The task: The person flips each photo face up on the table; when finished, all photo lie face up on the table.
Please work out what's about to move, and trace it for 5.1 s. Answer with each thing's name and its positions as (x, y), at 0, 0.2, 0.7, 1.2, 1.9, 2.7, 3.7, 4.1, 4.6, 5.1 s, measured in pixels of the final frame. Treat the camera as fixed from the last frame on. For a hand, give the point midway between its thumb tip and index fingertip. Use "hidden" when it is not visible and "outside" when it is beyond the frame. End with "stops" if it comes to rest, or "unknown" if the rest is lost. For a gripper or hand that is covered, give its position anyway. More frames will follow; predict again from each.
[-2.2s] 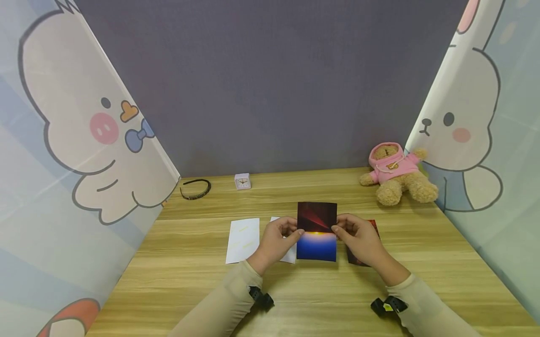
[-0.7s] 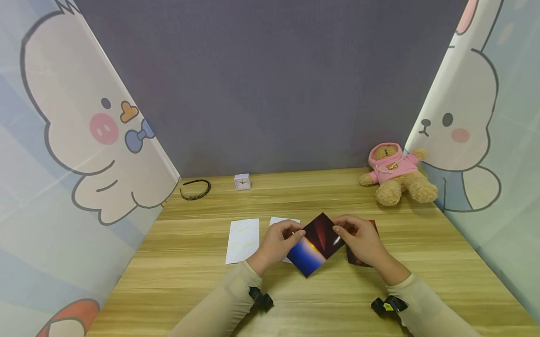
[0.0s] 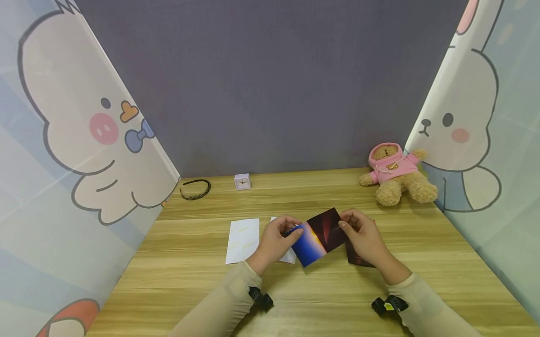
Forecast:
blue sunset road photo: (317, 238) (317, 234) (317, 225) (316, 220) (313, 226) (312, 233) (319, 216) (317, 216) (317, 217) (320, 225)
right hand: (343, 223) (344, 222) (347, 219) (346, 220) (344, 219) (332, 235) (335, 237) (334, 235) (337, 222) (337, 229)

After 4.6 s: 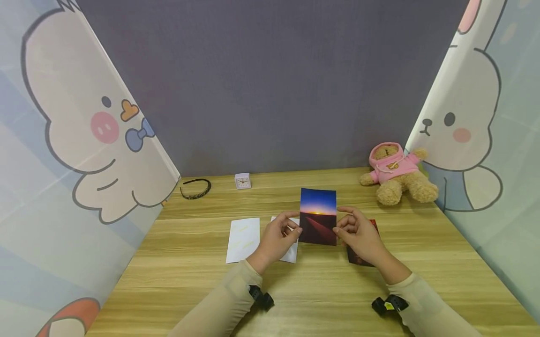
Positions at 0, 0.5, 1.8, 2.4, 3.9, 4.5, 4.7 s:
blue sunset road photo: (318, 216) (320, 225) (322, 240) stops
left hand: (302, 225) (306, 235) (308, 250) (292, 239) (272, 251) stops
right hand: (338, 221) (338, 229) (339, 242) (328, 240) (285, 250) (284, 256) (284, 257)

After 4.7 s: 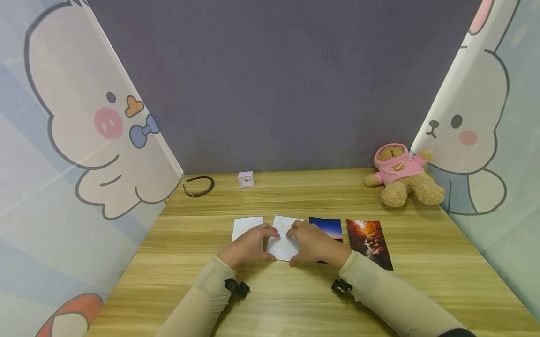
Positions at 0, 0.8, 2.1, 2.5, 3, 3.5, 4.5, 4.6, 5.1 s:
pink photo with silhouettes: (285, 238) (286, 236) (286, 223) (285, 220) (283, 219) (282, 219) (284, 220) (284, 221) (281, 230)
left hand: (276, 253) (276, 253) (274, 228) (272, 225) stops
right hand: (288, 257) (289, 256) (292, 233) (291, 228) (291, 217) (297, 217) (299, 213) (298, 212) (294, 214)

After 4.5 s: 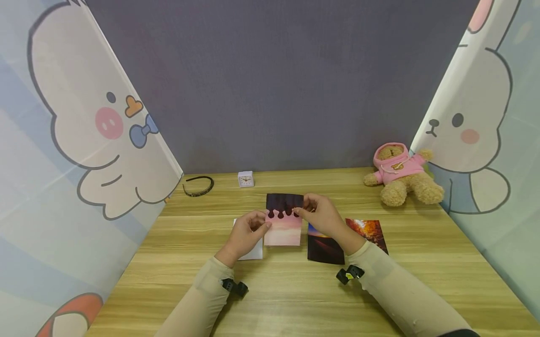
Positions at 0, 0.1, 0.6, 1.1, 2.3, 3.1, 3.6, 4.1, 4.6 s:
pink photo with silhouettes: (284, 220) (283, 221) (281, 230) (281, 234) (279, 212) (279, 220) stops

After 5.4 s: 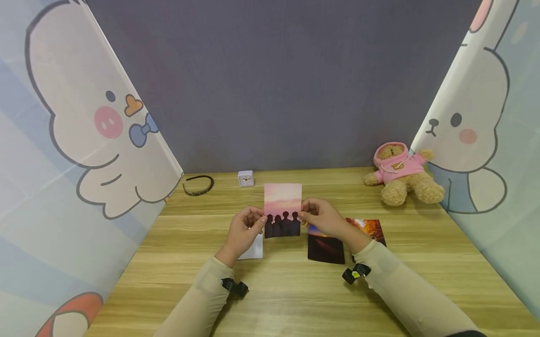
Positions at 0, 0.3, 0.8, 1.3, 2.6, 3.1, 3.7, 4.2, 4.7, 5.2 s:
pink photo with silhouettes: (283, 210) (284, 210) (284, 210) (285, 212) (288, 225) (287, 230) stops
left hand: (264, 220) (265, 219) (265, 217) (267, 217) (272, 230) (272, 236) (272, 241) (273, 242) (271, 240) (259, 231)
right hand: (299, 218) (300, 217) (301, 215) (303, 209) (302, 227) (301, 233) (301, 238) (302, 238) (301, 237) (287, 239)

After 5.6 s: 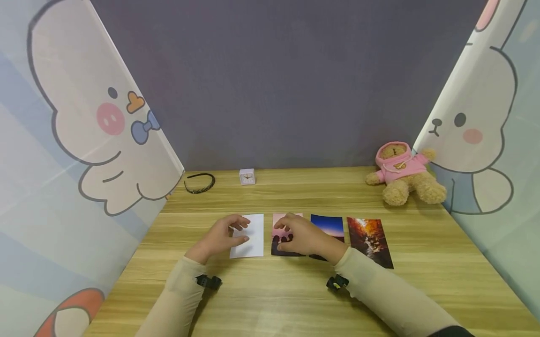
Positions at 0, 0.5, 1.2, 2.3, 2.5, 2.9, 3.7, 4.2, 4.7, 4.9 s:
photo with white back: (247, 235) (247, 235) (247, 235) (248, 235) (249, 235) (248, 232) (249, 230) (248, 225) stops
left hand: (247, 234) (237, 242) (238, 251) (238, 252) (239, 252) (238, 251) (239, 244) (235, 237) (232, 229) (233, 228)
right hand: (275, 243) (263, 248) (257, 255) (254, 256) (254, 256) (255, 258) (255, 254) (255, 244) (255, 235) (255, 231)

